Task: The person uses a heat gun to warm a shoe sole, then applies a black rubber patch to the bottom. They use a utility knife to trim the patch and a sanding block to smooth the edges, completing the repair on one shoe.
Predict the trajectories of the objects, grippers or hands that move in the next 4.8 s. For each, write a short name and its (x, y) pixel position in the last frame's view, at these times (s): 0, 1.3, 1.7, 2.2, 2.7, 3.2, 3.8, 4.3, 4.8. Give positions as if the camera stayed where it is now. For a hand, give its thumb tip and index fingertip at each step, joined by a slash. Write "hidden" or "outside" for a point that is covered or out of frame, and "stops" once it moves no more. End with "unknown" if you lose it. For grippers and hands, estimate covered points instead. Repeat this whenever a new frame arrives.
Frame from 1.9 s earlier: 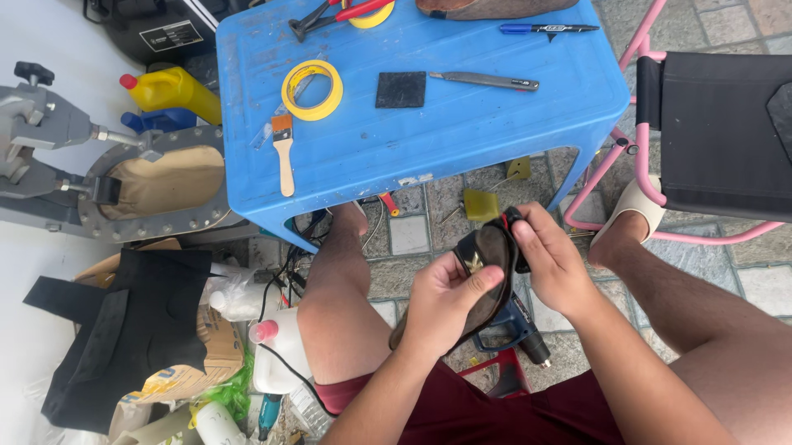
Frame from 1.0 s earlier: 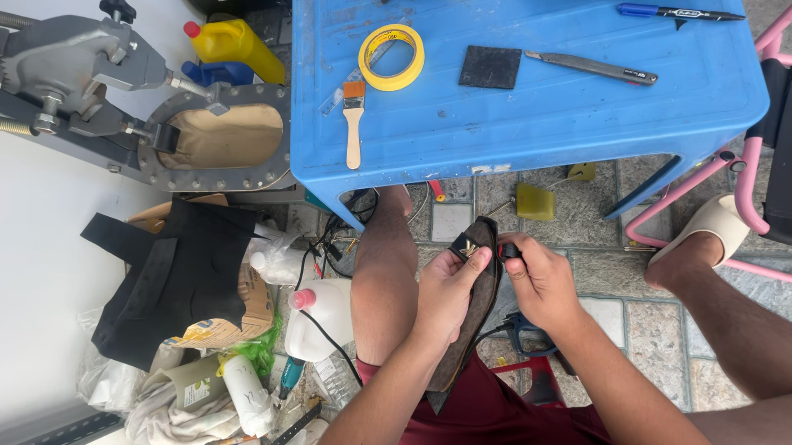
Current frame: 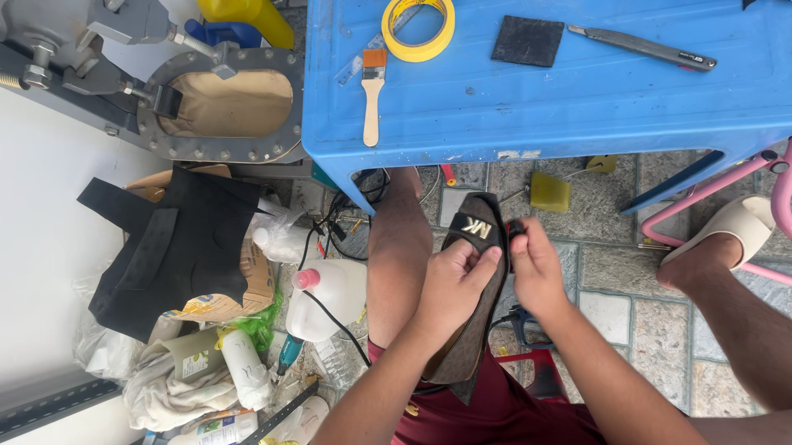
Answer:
brown flat shoe with black rubber sole: (475, 303) (458, 301) (449, 304) (456, 291) (497, 284) (522, 286) (495, 250) (476, 271) (464, 273)
red and black folding utility knife: (515, 231) (486, 236) (471, 309) (483, 279) (529, 270) (591, 256) (541, 245) (521, 288) (509, 300)
left hand: (494, 250)/(483, 264) (463, 233)/(459, 252) (453, 228)/(450, 249) (465, 277)/(458, 293) (512, 289)/(512, 286) (536, 277)/(524, 247) (513, 280)/(509, 266) (499, 325)/(475, 321) (484, 312)/(481, 305)
right hand: (512, 240)/(505, 238) (481, 241)/(481, 235) (466, 309)/(468, 293) (483, 283)/(477, 274) (532, 276)/(518, 266) (599, 255)/(585, 237) (548, 255)/(532, 240) (526, 287)/(513, 284) (513, 311)/(503, 299)

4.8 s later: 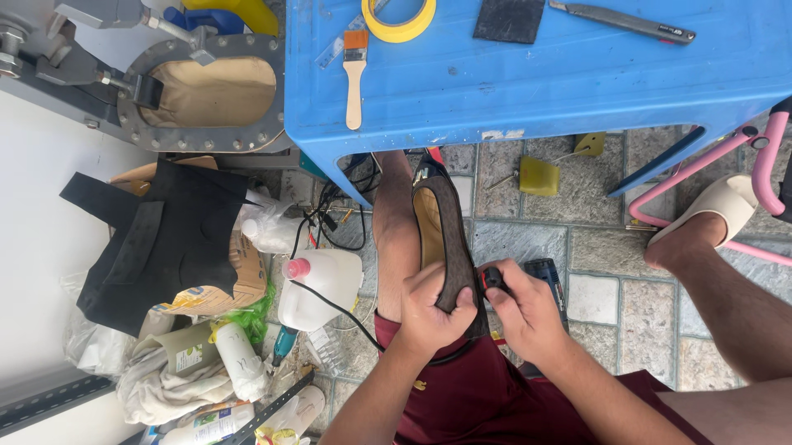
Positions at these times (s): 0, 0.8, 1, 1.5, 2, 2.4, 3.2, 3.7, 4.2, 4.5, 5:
brown flat shoe with black rubber sole: (448, 253) (449, 249) (454, 249) (470, 245) (506, 259) (528, 271) (506, 311) (485, 331) (487, 332) (485, 339) (480, 339)
red and black folding utility knife: (493, 279) (495, 272) (497, 281) (528, 255) (561, 243) (577, 261) (545, 249) (531, 259) (524, 257) (509, 283) (538, 275)
left hand: (468, 291)/(465, 284) (469, 279)/(465, 278) (470, 273)/(463, 275) (510, 290)/(498, 266) (539, 273)/(534, 269) (544, 265)/(541, 270) (522, 258)/(533, 271) (493, 251)/(506, 261) (483, 246)/(494, 254) (475, 254)/(484, 263) (473, 248)/(505, 256)
right hand: (497, 290)/(487, 279) (497, 281)/(493, 273) (499, 290)/(496, 279) (533, 249)/(525, 255) (568, 256)/(552, 245) (576, 270)/(571, 258) (555, 249)/(537, 249) (526, 269)/(527, 261) (518, 269)/(520, 261) (502, 291)/(507, 275) (506, 291)/(525, 282)

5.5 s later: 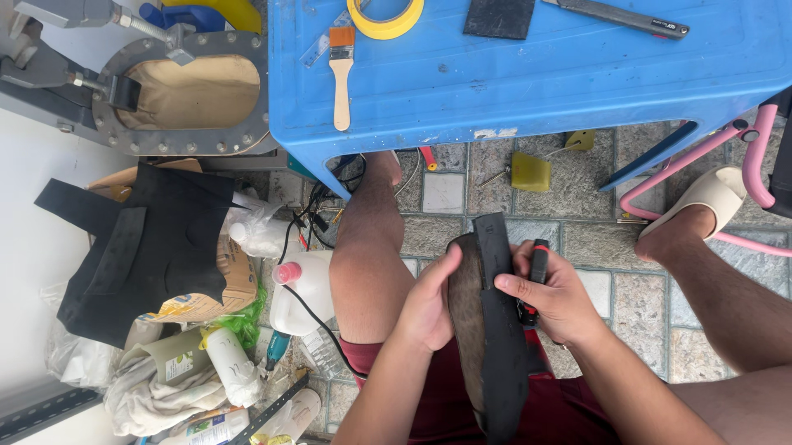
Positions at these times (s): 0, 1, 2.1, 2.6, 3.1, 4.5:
brown flat shoe with black rubber sole: (489, 328) (499, 324) (479, 300) (465, 280) (467, 239) outside
red and black folding utility knife: (535, 274) (547, 270) (553, 245) (492, 69) (519, 55) hidden
left hand: (455, 255)/(481, 248) (474, 267)/(475, 238) (485, 297)/(457, 252) (469, 269)/(446, 232) (464, 272)/(448, 246) outside
right hand: (501, 281)/(527, 278) (515, 271)/(538, 273) (529, 254)/(558, 228) (496, 96)/(512, 51) (461, 292)/(471, 212) outside

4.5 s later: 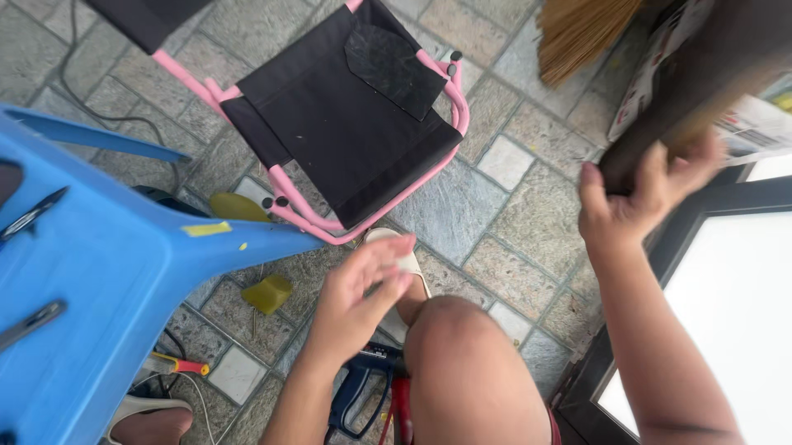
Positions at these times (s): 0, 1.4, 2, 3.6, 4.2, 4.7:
brown flat shoe with black rubber sole: (699, 80) (664, 92) (519, 180) (528, 208) (499, 220) (487, 316)
left hand: (406, 277)/(407, 242) (397, 269)/(396, 259) (447, 242)/(446, 232) (424, 293)/(424, 280) (413, 302)/(413, 289) (393, 371)/(382, 335)
right hand: (582, 175)/(632, 144) (587, 138)/(601, 131) (499, 216)/(505, 213) (529, 230)/(532, 230) (504, 249)/(510, 246) (533, 324)/(519, 315)

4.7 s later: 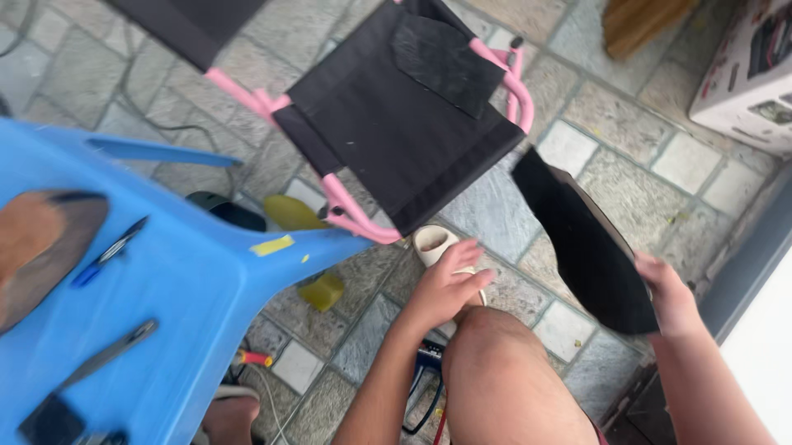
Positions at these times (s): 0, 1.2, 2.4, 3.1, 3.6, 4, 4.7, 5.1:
brown flat shoe with black rubber sole: (588, 247) outside outside (194, 432) (199, 429) outside (228, 444) outside
left hand: (486, 279)/(477, 246) outside outside/(146, 442) outside/(181, 437) outside/(164, 434) outside/(171, 438) (191, 443)/(193, 426) outside/(187, 425)
right hand: (643, 263)/(627, 251) outside/(211, 430) (176, 436)/(166, 396) (200, 420)/(196, 400) (231, 419)/(224, 405) (209, 443)/(202, 405) (207, 406)/(206, 394) (175, 438)/(188, 412)

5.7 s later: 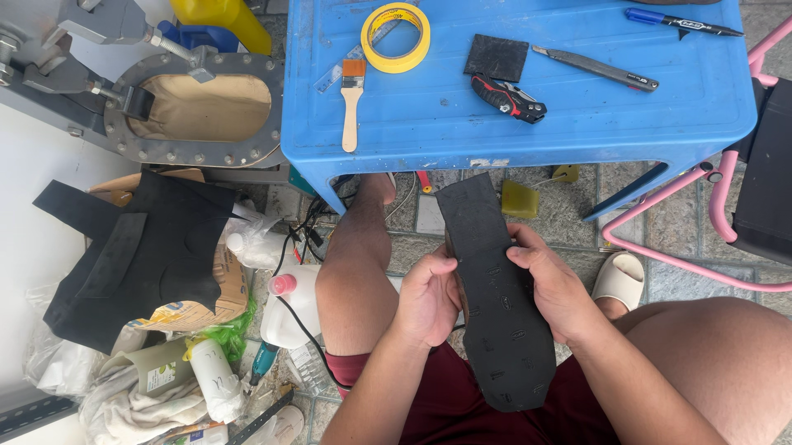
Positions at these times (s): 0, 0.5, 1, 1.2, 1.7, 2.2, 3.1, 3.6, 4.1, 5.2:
brown flat shoe with black rubber sole: (495, 294) (469, 295) (424, 296) (432, 296) (454, 301) (476, 308) (471, 313) (474, 314) (465, 316) (454, 296)
red and black folding utility knife: (509, 98) (509, 98) (499, 89) (498, 208) (508, 236) (500, 242) (501, 251) (505, 256) (509, 241) (464, 231)
left hand: (449, 259)/(479, 238) (445, 250)/(456, 239) (379, 252)/(404, 242) (381, 251)/(409, 243) (409, 249)/(436, 245) (429, 241)/(454, 242) (455, 243)/(466, 237) (459, 243)/(473, 245) (445, 235)/(466, 241) (434, 248)/(434, 239)
right hand: (515, 249)/(489, 235) (486, 238)/(480, 221) (499, 108)/(505, 96) (514, 191)/(497, 185) (512, 247)/(500, 220) (501, 264)/(492, 233) (499, 263)/(496, 238) (504, 265)/(501, 241) (504, 263)/(498, 230) (460, 261)/(456, 233)

